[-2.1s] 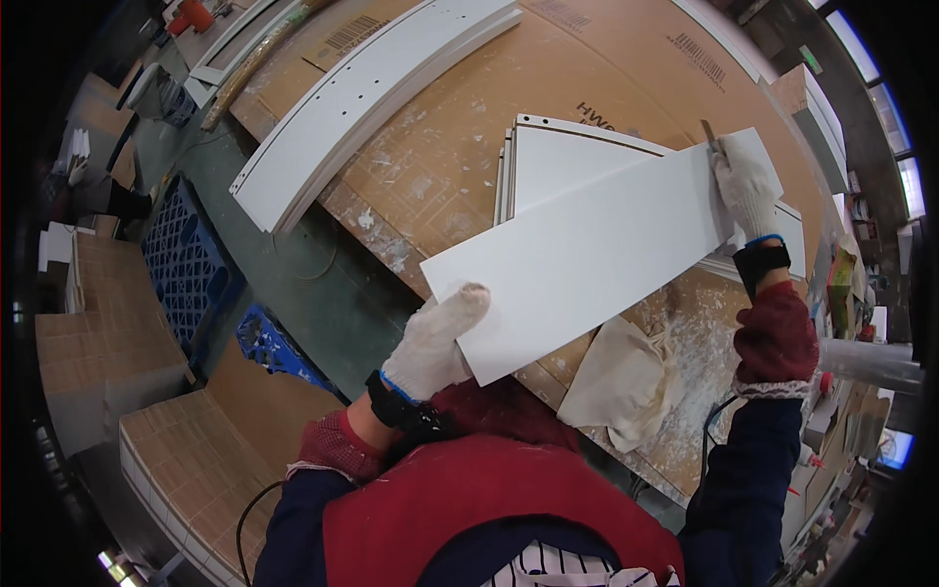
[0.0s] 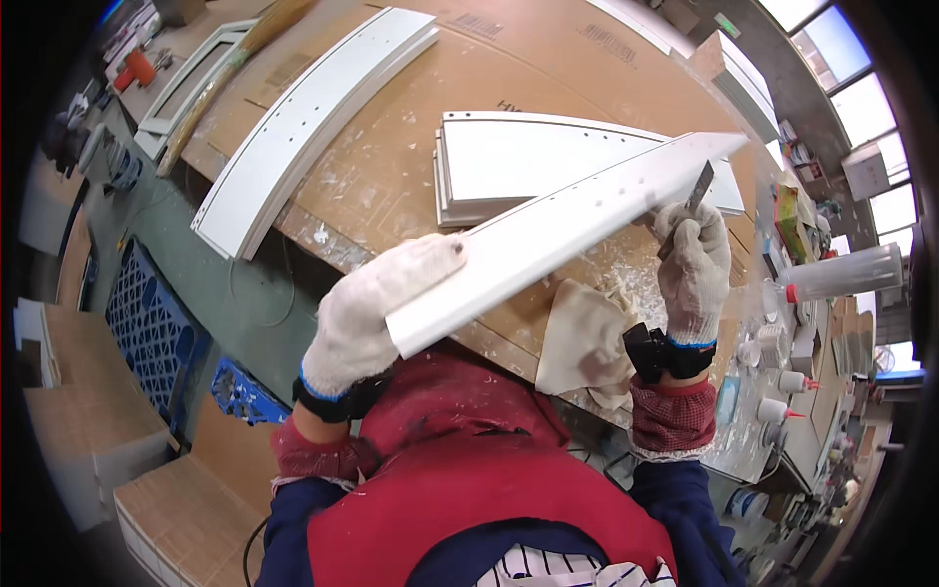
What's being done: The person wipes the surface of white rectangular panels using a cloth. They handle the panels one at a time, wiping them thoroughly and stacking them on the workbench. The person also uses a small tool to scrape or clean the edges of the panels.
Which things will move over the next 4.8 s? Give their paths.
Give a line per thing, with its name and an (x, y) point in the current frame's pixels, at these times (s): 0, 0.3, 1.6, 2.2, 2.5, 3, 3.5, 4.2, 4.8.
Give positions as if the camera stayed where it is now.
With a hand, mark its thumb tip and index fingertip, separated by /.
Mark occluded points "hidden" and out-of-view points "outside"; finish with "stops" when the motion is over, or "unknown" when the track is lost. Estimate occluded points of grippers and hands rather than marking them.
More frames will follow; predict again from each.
white panel with groove and drilled holes: (580, 225) (578, 244) (586, 220) (587, 220) (587, 217) (586, 219) (582, 227) (525, 251) (512, 262)
thin metal scraper blade: (698, 191) (688, 211) hidden hidden hidden hidden (576, 208) (655, 144) (706, 129)
left hand: (453, 310)/(455, 254) (445, 312)/(461, 281) (520, 344)/(528, 307) (524, 342)/(537, 310) (526, 337)/(527, 302) (527, 359)/(527, 296) (502, 348)/(512, 318) (398, 380)/(394, 375) (360, 377)/(357, 379)
right hand: (677, 223)/(672, 207) (676, 238)/(671, 229) (487, 308)/(472, 293) (493, 319)/(458, 290) (472, 323)/(461, 314) (462, 354)/(440, 342) (606, 231)/(601, 224) (664, 166)/(667, 164) (703, 137)/(703, 132)

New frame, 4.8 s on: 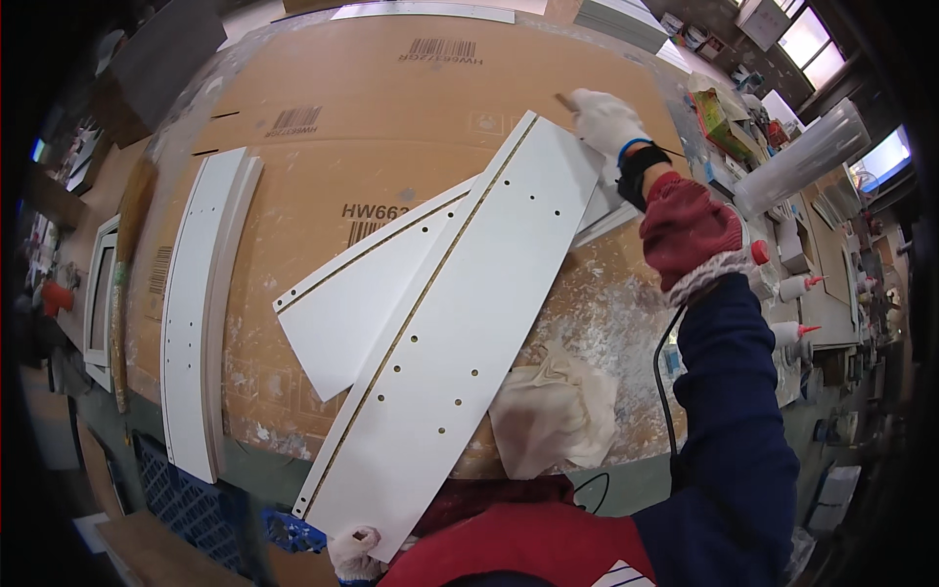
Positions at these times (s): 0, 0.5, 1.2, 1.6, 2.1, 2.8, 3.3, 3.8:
white panel with groove and drilled holes: (437, 360) (446, 352) (471, 315) (466, 322) (460, 337) (458, 335) (458, 343) (451, 380)
thin metal scraper blade: (566, 103) (603, 126) (393, 486) (423, 452) (409, 484) (416, 436) (400, 392) (386, 347)
left hand: (361, 530)/(360, 532) (348, 506)/(358, 472) (335, 462)/(377, 408) (330, 454)/(370, 405) (341, 466)/(369, 412) (314, 463)/(350, 422) (316, 471)/(360, 414) (436, 481)/(430, 430)
right hand: (567, 115)/(565, 107) (603, 139)/(604, 132) (419, 491)/(411, 496) (461, 470)/(451, 474) (456, 498)/(442, 504) (456, 451)/(447, 455) (479, 506)/(467, 513) (418, 368)/(411, 352)

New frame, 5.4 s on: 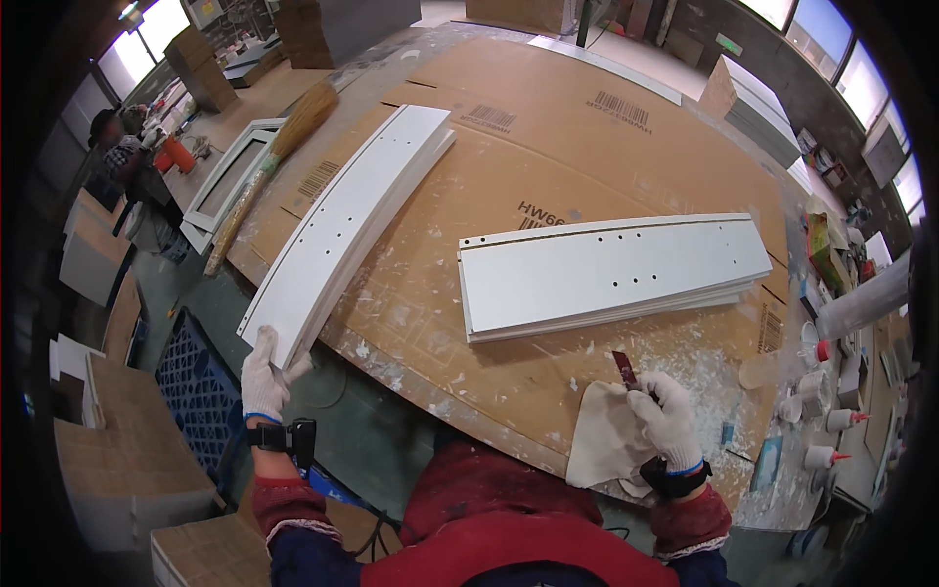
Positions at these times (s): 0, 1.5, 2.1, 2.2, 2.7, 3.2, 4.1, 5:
white panel with groove and drilled holes: (616, 264) (616, 264) (616, 264) (616, 264) (616, 264) (616, 264) (628, 259) (570, 276)
thin metal scraper blade: (627, 371) hidden (420, 284) (440, 253) (507, 212) (481, 272) (724, 232) (755, 236)
left hand: (266, 328)/(279, 328) (501, 355)/(467, 315) (503, 356)/(467, 314) (499, 356)/(463, 312) (506, 334)/(466, 289) (419, 326)/(410, 298) (484, 287)/(435, 264) (398, 317)/(375, 285)
right hand: (634, 397)/(635, 392) (458, 327)/(449, 314) (469, 300)/(463, 286) (478, 280)/(473, 267) (509, 233)/(515, 230) (499, 297)/(504, 292) (733, 252)/(735, 247) (755, 240)/(752, 247)

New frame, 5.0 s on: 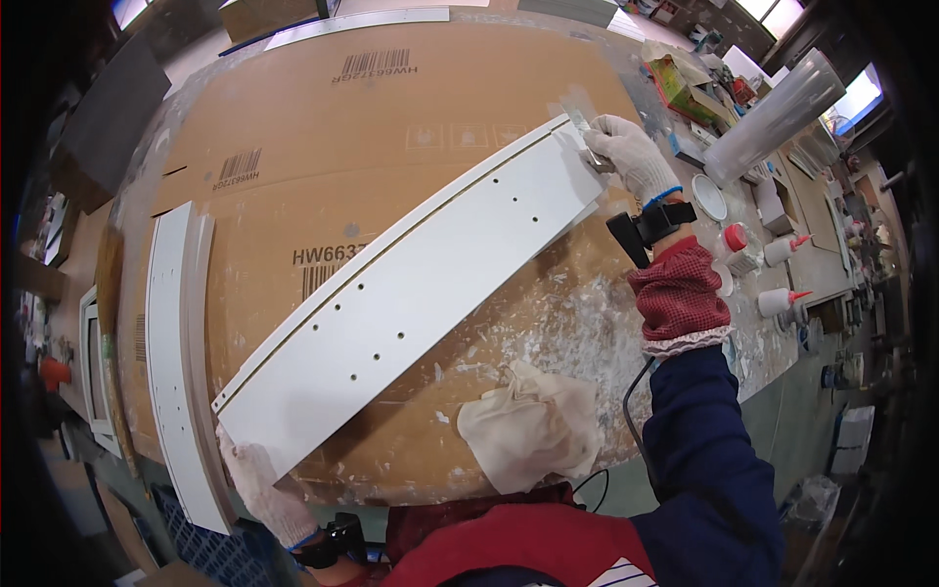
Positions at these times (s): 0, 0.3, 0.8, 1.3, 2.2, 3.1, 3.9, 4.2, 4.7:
white panel with groove and drilled holes: (367, 323) (346, 380) (355, 375) (354, 376) (365, 366) (348, 408) (352, 409) (350, 412) (362, 403)
thin metal scraper blade: (584, 129) (536, 160) (448, 174) (448, 188) (587, 139) (429, 255) (548, 151) (394, 240) (553, 120)
left hand: (255, 457)/(223, 437) (268, 498)/(243, 479) (261, 506)/(253, 487) (278, 508)/(264, 487) (274, 501)/(281, 480) (267, 537)/(271, 521) (295, 546)/(258, 537) (262, 543)/(258, 531) (295, 538)/(269, 523)
right hand: (586, 134)/(586, 143) (556, 181)/(560, 177) (485, 193)/(459, 172) (473, 199)/(472, 193) (595, 156)/(599, 149) (459, 273)/(462, 267) (566, 170)/(565, 168) (437, 247)/(437, 237) (567, 137)/(570, 132)

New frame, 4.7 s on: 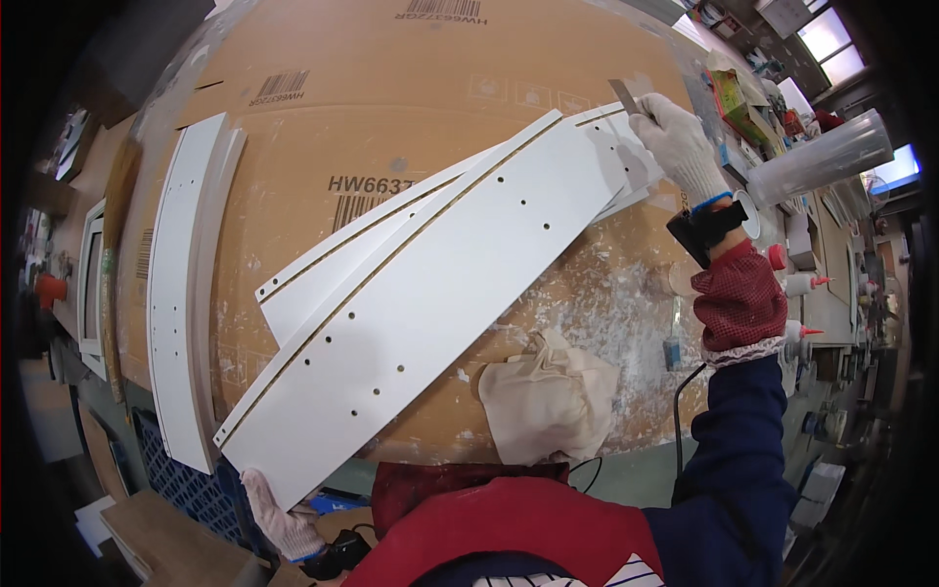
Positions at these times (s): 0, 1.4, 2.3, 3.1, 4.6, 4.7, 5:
white panel with groove and drilled holes: (376, 349) (400, 336) (442, 312) (493, 236) (539, 224) (540, 223) (520, 213)
thin metal scraper blade: (625, 98) (418, 342) hidden (593, 291) stops
small blue putty spreader: (672, 354) (672, 354) (672, 354) (672, 354) (763, 318) (761, 315) (756, 281)
left hand: (278, 485)/(252, 466) (280, 420)/(339, 370) (441, 445)/(422, 406) (438, 437)/(443, 416) (502, 380)/(505, 376) (501, 378)/(504, 374) (476, 368)/(482, 367)
right hand: (636, 119)/(638, 114) (442, 373)/(434, 364) (372, 453)/(354, 445) (603, 307)/(606, 292) (763, 320)/(763, 310) (763, 313)/(764, 303) (747, 289)/(757, 268)

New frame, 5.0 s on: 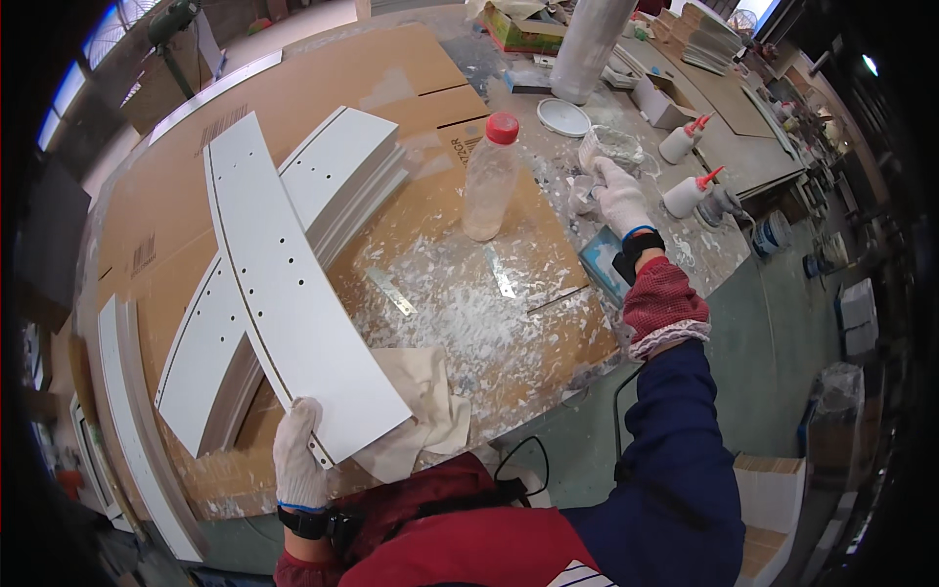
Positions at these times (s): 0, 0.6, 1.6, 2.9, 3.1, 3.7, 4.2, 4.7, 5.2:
white panel with groove and drilled holes: (267, 270) (270, 271) (272, 286) (284, 297) (280, 296) (276, 300) (260, 299) (251, 309) (246, 305)
small blue putty spreader: (596, 172) (604, 173) (601, 265) (451, 413) (389, 464) (346, 475) (434, 426) (478, 356) (475, 306)
left hand: (293, 403)/(308, 401) (294, 403)/(311, 403) (308, 392)/(328, 385) (298, 375)/(322, 366) (312, 392)/(306, 368) (319, 397)/(313, 361) (311, 388)/(326, 378) (217, 492)/(270, 433) (293, 464)/(307, 446)
right hand: (597, 187)/(595, 160) (601, 179)/(600, 163) (607, 267)/(605, 244) (456, 418)/(449, 391) (406, 463)/(384, 443) (367, 482)/(327, 468) (450, 429)/(439, 392) (485, 356)/(485, 330) (479, 317)/(484, 290)

